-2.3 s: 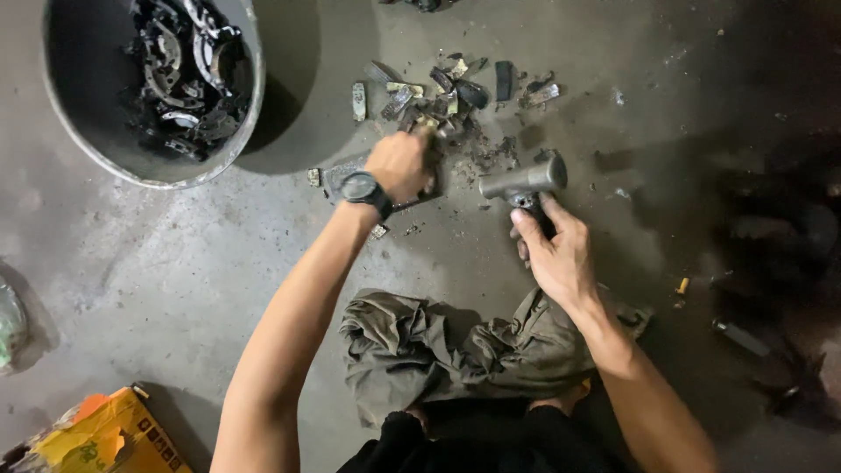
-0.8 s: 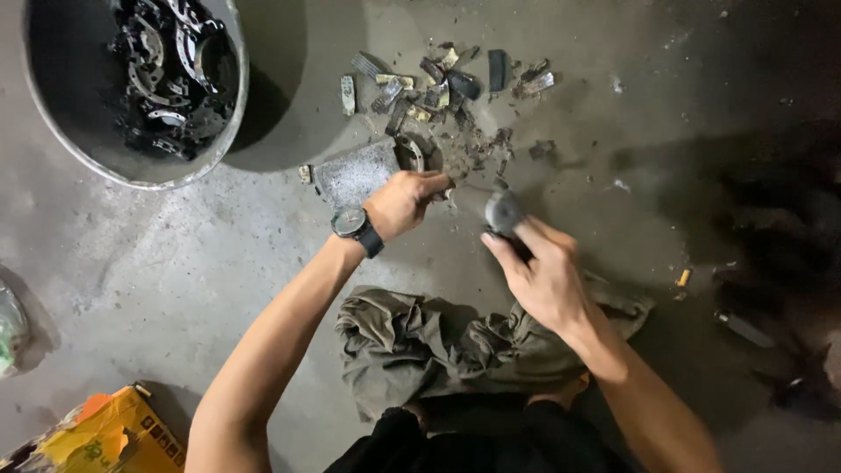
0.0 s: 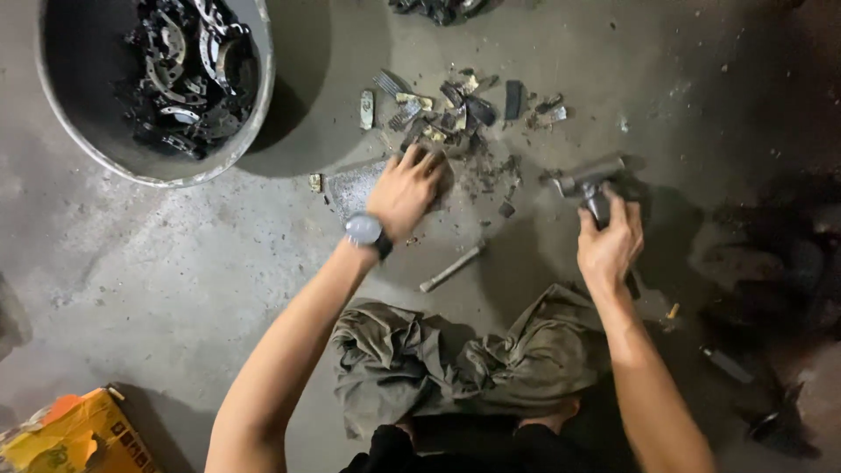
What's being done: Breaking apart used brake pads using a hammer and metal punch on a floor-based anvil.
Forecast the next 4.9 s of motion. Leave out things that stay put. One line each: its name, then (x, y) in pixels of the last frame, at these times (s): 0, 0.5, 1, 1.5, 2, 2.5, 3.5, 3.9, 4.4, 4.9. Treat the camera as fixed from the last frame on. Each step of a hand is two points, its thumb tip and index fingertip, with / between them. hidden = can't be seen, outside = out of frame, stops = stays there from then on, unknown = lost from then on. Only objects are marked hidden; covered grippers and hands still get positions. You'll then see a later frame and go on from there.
metal hammer: (594, 192) (591, 204) (591, 204) (591, 204) (591, 204) (605, 210) (613, 194) (617, 152) (611, 144) (608, 145)
steel punch: (452, 268) (455, 279) (508, 239) (509, 240) (474, 230) (495, 228) stops
curved brake shoe: (440, 171) (434, 180) (398, 227) (382, 226) (376, 161) (371, 112) (328, 98) hidden hidden hidden
curved brake shoe: hidden hidden hidden hidden hidden hidden hidden hidden outside (416, 115)
left hand: (429, 192)/(442, 163) (432, 200)/(431, 168) (392, 256)/(369, 215) (375, 255)/(357, 226) (107, 175)/(58, 166) (373, 122)/(362, 108) (293, 102)/(312, 99) (207, 71)/(142, 32) (429, 44)/outside (406, 129)/(401, 105)
right hand: (581, 214)/(605, 188) (490, 274)/(476, 259) (537, 248)/(546, 230) (538, 249)/(550, 236) (501, 245)/(513, 233) (599, 203)/(631, 190) (605, 192)/(632, 177) (605, 147)/(633, 130) (603, 137)/(629, 124) (600, 140)/(627, 127)

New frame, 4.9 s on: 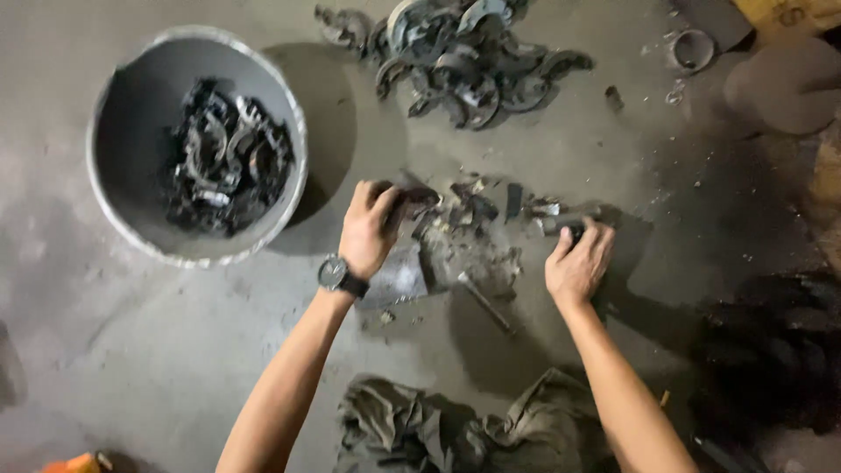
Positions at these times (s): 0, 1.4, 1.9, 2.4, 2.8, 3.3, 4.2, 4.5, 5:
metal hammer: (572, 233) (527, 266) (527, 272) (528, 278) (478, 270) (402, 260) (413, 255) (456, 273) (423, 287)
curved brake shoe: (411, 198) (429, 256) (411, 270) (377, 295) (413, 262) (402, 264) (404, 266) (417, 264) (412, 264)
left hand: (402, 209)/(399, 190) (406, 268)/(401, 253) (407, 291)/(420, 293) (381, 316)/(399, 315) (400, 269)/(392, 255) (402, 269)/(394, 254) (406, 276)/(398, 261) stops
right hand: (565, 228)/(586, 219) (531, 298)/(546, 300) (528, 301)/(546, 299) (528, 307)/(551, 295) (491, 303)/(503, 288) (434, 288)/(448, 281) (441, 287)/(454, 287) (455, 291)/(459, 292) (450, 288)/(459, 281)

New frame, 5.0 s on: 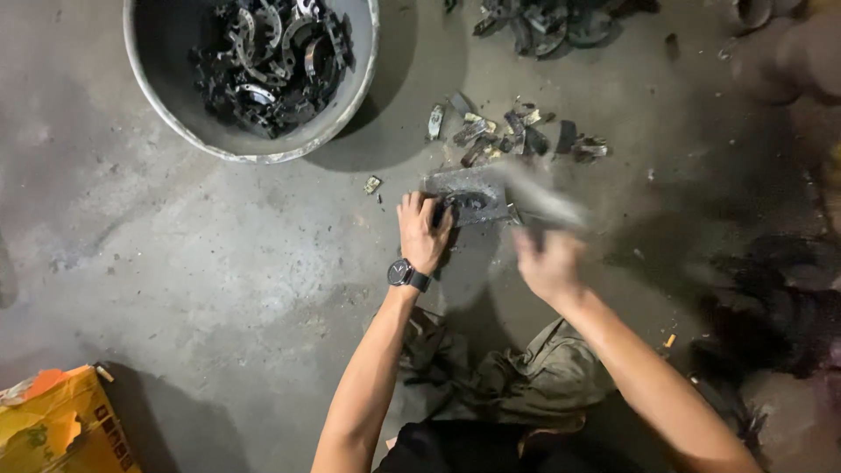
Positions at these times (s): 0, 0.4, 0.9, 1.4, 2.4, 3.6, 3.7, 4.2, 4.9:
metal hammer: (539, 208) (589, 204) (588, 217) (546, 190) (547, 211) (542, 173) (577, 179) (644, 200) (645, 195)
curved brake shoe: (460, 202) (462, 202) (464, 203) (461, 209) (481, 191) (465, 189) (471, 204) (513, 224) (566, 207)
left hand: (450, 213)/(441, 201) (449, 214)/(439, 203) (447, 214)/(436, 207) (445, 221)/(435, 212) (469, 223)/(461, 207) (458, 222)/(453, 208) (456, 222)/(447, 211) (483, 254)/(484, 241) (458, 234)/(463, 162)
right hand: (539, 219)/(548, 213) (553, 230)/(560, 219) (557, 237)/(561, 229) (542, 240)/(544, 243) (531, 240)/(539, 242) (527, 223)/(531, 222) (561, 221)/(567, 220) (622, 239)/(638, 231) (550, 219)/(562, 207)

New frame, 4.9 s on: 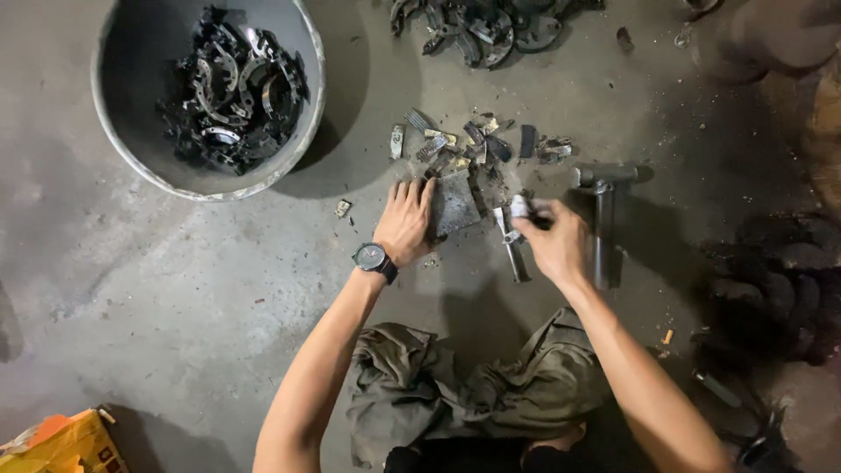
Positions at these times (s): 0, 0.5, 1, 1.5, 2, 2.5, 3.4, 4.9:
metal hammer: (605, 193) (605, 193) (605, 193) (605, 193) (589, 193) (590, 209) (558, 214) (557, 167)
steel punch: (509, 244) (504, 243) (500, 241) (491, 211) (470, 168) (478, 170) (481, 173) hidden
curved brake shoe: (522, 210) (445, 194) (461, 206) stops
flat metal anvil block: (442, 206) (406, 206) (394, 207) stops
left hand: (433, 246)/(426, 176) (404, 242)/(403, 181) (473, 284)/(483, 266) (454, 226)/(472, 208) (471, 182)/(466, 173) (477, 188)/(475, 172) (475, 187)/(478, 174) (471, 195)/(480, 181)
right hand: (518, 222)/(531, 208) (451, 207)/(453, 194) (504, 273)/(511, 261) (508, 221)/(502, 214) (580, 226)/(596, 212) (570, 232)/(573, 220) (543, 244)/(545, 226) (538, 202)/(538, 177)

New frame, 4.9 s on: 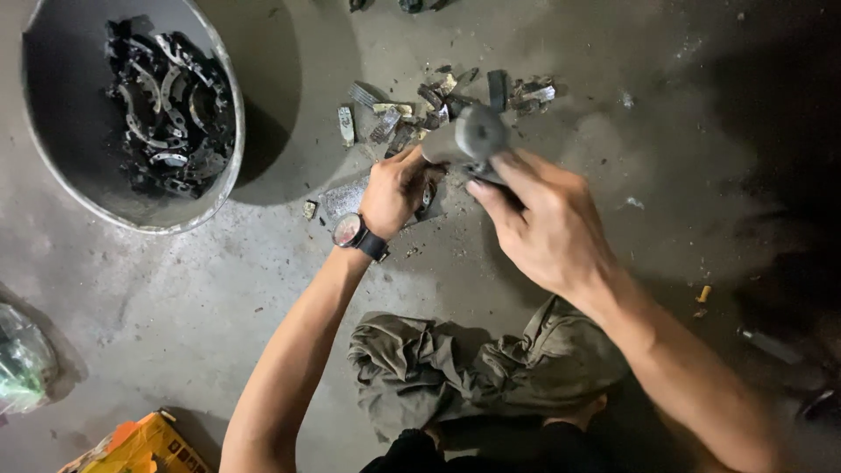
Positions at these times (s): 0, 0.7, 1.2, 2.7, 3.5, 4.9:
metal hammer: (476, 148) (508, 159) (520, 181) (546, 170) (592, 159) (586, 167)
steel punch: hidden (418, 148) (417, 161) (468, 167) (441, 271) (453, 290)
curved brake shoe: (427, 196) (427, 196) (427, 196) hidden (406, 190) (397, 193)
left hand: (433, 174)/(439, 156) (413, 166)/(414, 152) (419, 173)/(425, 165) (437, 184)/(459, 167) (412, 231)/(413, 213) (464, 308)/(465, 295)
right hand: (479, 188)/(477, 153) (506, 191)/(514, 147) (515, 219)/(522, 183) (538, 205)/(544, 179) (588, 185)/(604, 149) (403, 196)/(413, 190)

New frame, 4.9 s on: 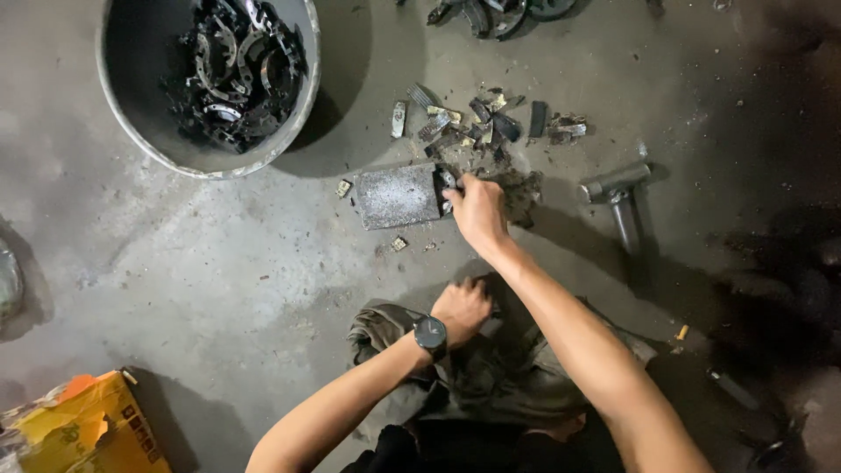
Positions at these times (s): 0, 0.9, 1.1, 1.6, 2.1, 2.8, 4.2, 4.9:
metal hammer: (620, 197) (631, 204) (602, 201) (547, 196) (506, 181) (519, 174) (553, 168) (556, 183)
steel punch: (473, 292) (457, 161) (468, 165) (469, 168) (466, 177) (467, 172) (496, 167) (483, 155)
curved brake shoe: (447, 188) (459, 202) stops
left hand: (477, 312)/(480, 300) (461, 171)/(460, 168) (469, 175)/(469, 169) (466, 179)/(462, 174) (469, 185)/(473, 173) (466, 184)/(472, 180) (475, 186)/(491, 170) (463, 174)/(481, 152)
right hand: (447, 194)/(456, 190) (609, 223)/(616, 211) (584, 222)/(583, 219) (541, 223)/(543, 214) (512, 202)/(510, 176) (514, 201)/(514, 179) (548, 193)/(550, 174) (548, 209)/(545, 206)

